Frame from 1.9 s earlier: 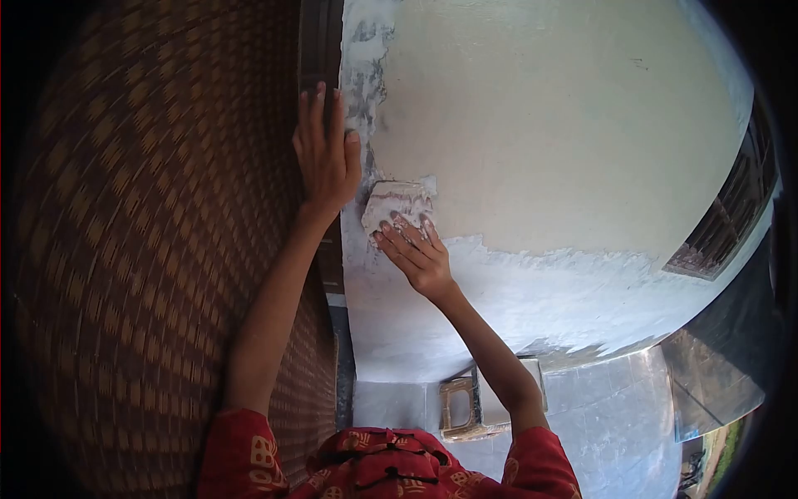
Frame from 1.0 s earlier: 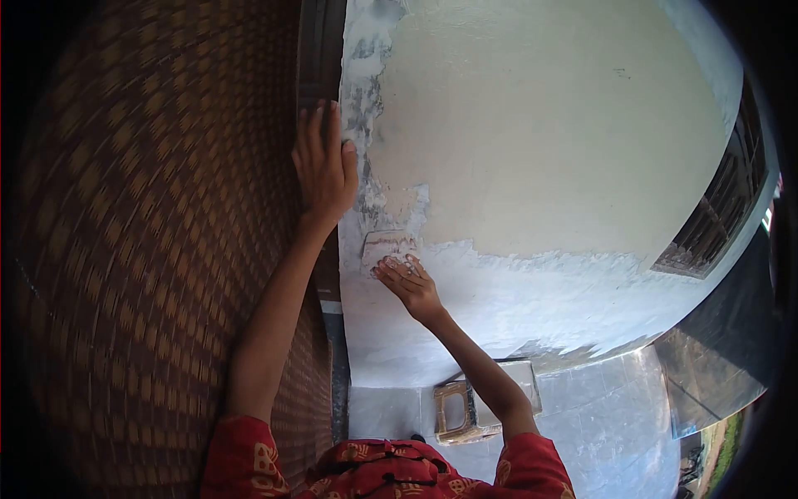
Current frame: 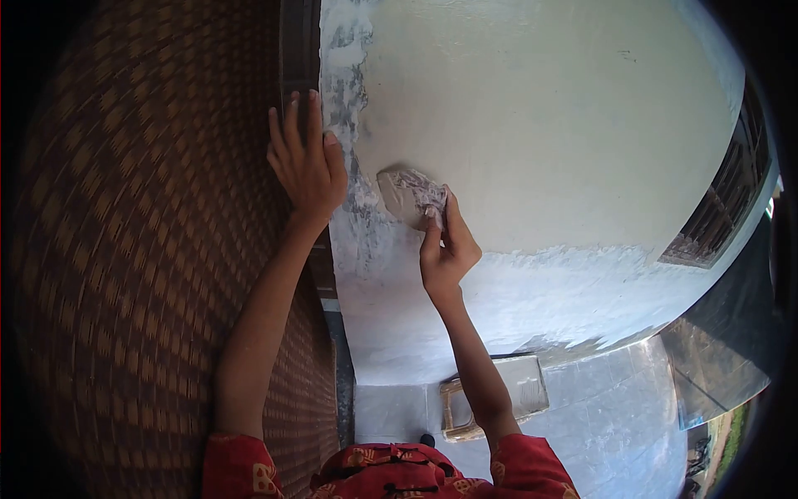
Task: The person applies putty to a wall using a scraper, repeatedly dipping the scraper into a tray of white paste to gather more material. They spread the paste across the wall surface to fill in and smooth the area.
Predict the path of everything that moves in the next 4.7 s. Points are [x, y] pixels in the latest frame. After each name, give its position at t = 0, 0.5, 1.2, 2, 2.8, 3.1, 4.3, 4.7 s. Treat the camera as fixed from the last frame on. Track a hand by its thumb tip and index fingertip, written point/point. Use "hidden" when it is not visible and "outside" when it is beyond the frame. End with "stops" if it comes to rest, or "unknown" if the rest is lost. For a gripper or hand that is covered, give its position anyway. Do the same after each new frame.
putty-covered flat scraper: [411, 198] [449, 194] [419, 186] [473, 204] [501, 199] [469, 191] [446, 210] [411, 214]
right hand: [444, 218]/[457, 191] [467, 213]/[485, 189] [435, 204]/[452, 182] [488, 220]/[506, 202] [516, 217]/[532, 203] [489, 209]/[507, 193] [461, 230]/[479, 213] [438, 231]/[451, 210]

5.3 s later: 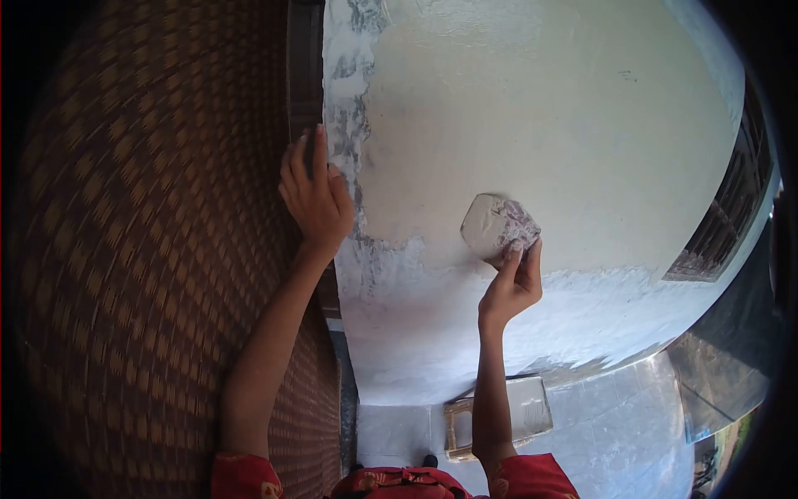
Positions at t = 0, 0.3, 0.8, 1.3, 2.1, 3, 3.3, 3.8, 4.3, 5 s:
putty-covered flat scraper: [499, 228] [404, 221] [458, 216] [489, 215] [406, 222] [413, 222] [390, 223] [477, 211] [523, 202] [426, 221]
right hand: [511, 245]/[524, 229] [423, 242]/[435, 216] [477, 232]/[493, 214] [506, 230]/[521, 215] [427, 237]/[443, 213] [434, 240]/[448, 218] [413, 239]/[426, 215] [508, 227]/[522, 207] [543, 215]/[556, 201] [451, 236]/[464, 212]

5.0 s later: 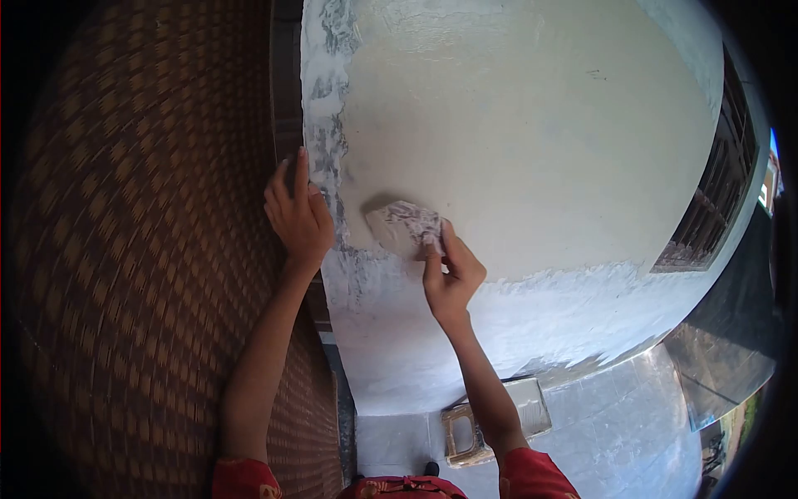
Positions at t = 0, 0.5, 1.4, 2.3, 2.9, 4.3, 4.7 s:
putty-covered flat scraper: [404, 230] [395, 228] [397, 220] [424, 221] [480, 208] [459, 234] [442, 241]
left hand: [310, 188]/[304, 152] [310, 188]/[303, 152] [309, 188]/[301, 152] [309, 189]/[304, 152] [308, 188]/[301, 153] [310, 189]/[302, 151] [305, 207]/[295, 169]
right hand: [429, 243]/[440, 219] [419, 246]/[431, 219] [423, 237]/[436, 211] [450, 235]/[463, 210] [501, 224]/[516, 207] [477, 249]/[489, 235] [461, 256]/[474, 243]

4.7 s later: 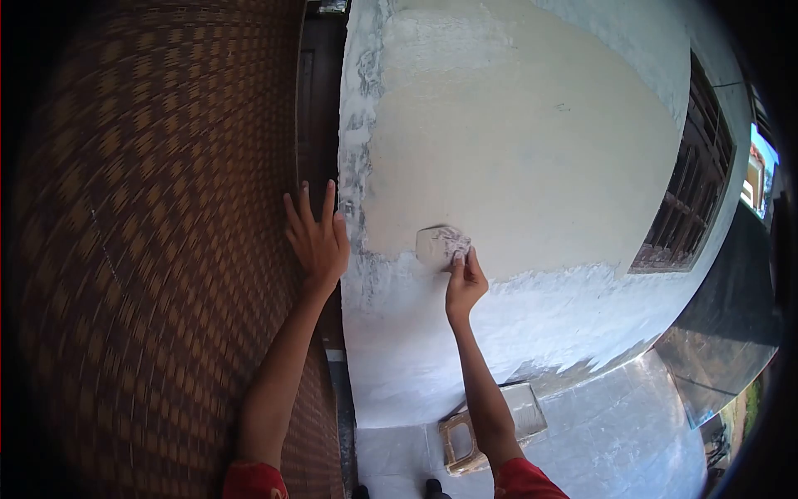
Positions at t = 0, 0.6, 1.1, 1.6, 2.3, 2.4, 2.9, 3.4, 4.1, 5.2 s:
putty-covered flat scraper: [441, 247] [650, 301] [673, 368] [607, 393] [550, 407] [545, 407] [537, 406] [532, 428] [529, 425] [590, 351]
left hand: [336, 214]/[329, 184] [526, 338]/[525, 292] [599, 379]/[602, 353] [560, 408]/[553, 393] [522, 443]/[509, 449] [515, 444]/[504, 452] [506, 440]/[504, 444] [508, 439]/[504, 443] [506, 441]/[503, 442] [552, 401]/[529, 394]
right hand: [457, 258]/[467, 248] [665, 316]/[666, 302] [682, 377]/[681, 370] [617, 393]/[616, 391] [555, 406]/[556, 400] [551, 406]/[551, 400] [542, 406]/[540, 400] [537, 425]/[533, 423] [533, 419]/[526, 418] [603, 342]/[591, 336]

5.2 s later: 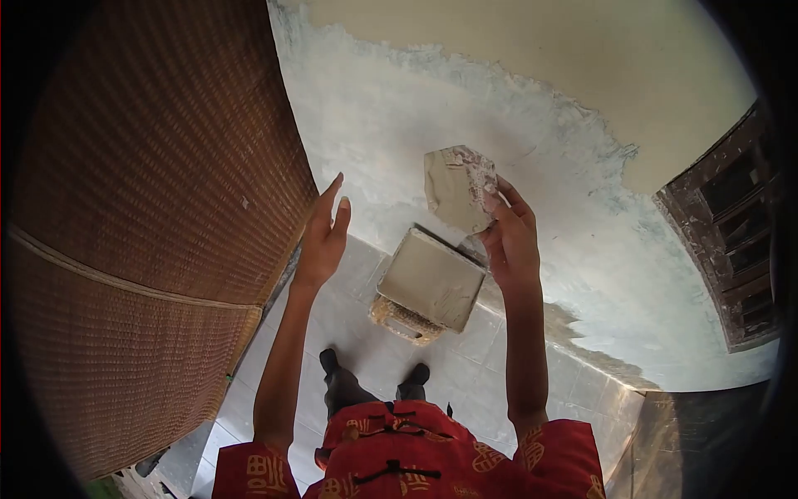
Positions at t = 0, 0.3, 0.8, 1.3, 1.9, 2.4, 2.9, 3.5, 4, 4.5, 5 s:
putty-covered flat scraper: [460, 188] [389, 33] outside outside [284, 27] [306, 26] [313, 28] [285, 72] [310, 17] [312, 9] [284, 16]
left hand: [346, 201]/[339, 178] [192, 94]/[182, 49] [175, 38]/[169, 7] [210, 6]/outside outside outside stops
right hand: [489, 191]/[484, 175] [433, 31]/[433, 17] outside outside [280, 47]/[272, 35] [298, 47]/[290, 39] [305, 50]/[297, 40] [287, 84]/[280, 74] [317, 26]/[323, 6] [313, 20]/[322, 2] [294, 26]/[298, 9]

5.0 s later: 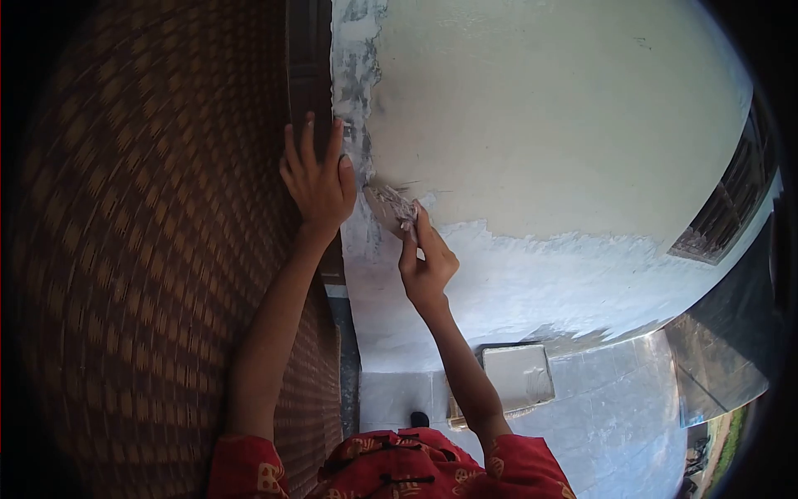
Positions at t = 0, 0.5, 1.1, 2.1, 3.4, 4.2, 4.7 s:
putty-covered flat scraper: [391, 211] [458, 195] [412, 201] [398, 211] [465, 198] [444, 214] [455, 209]
right hand: [418, 230]/[430, 205] [467, 219]/[482, 195] [434, 218]/[446, 195] [424, 227]/[433, 202] [478, 218]/[497, 198] [458, 234]/[476, 215] [466, 230]/[483, 211]

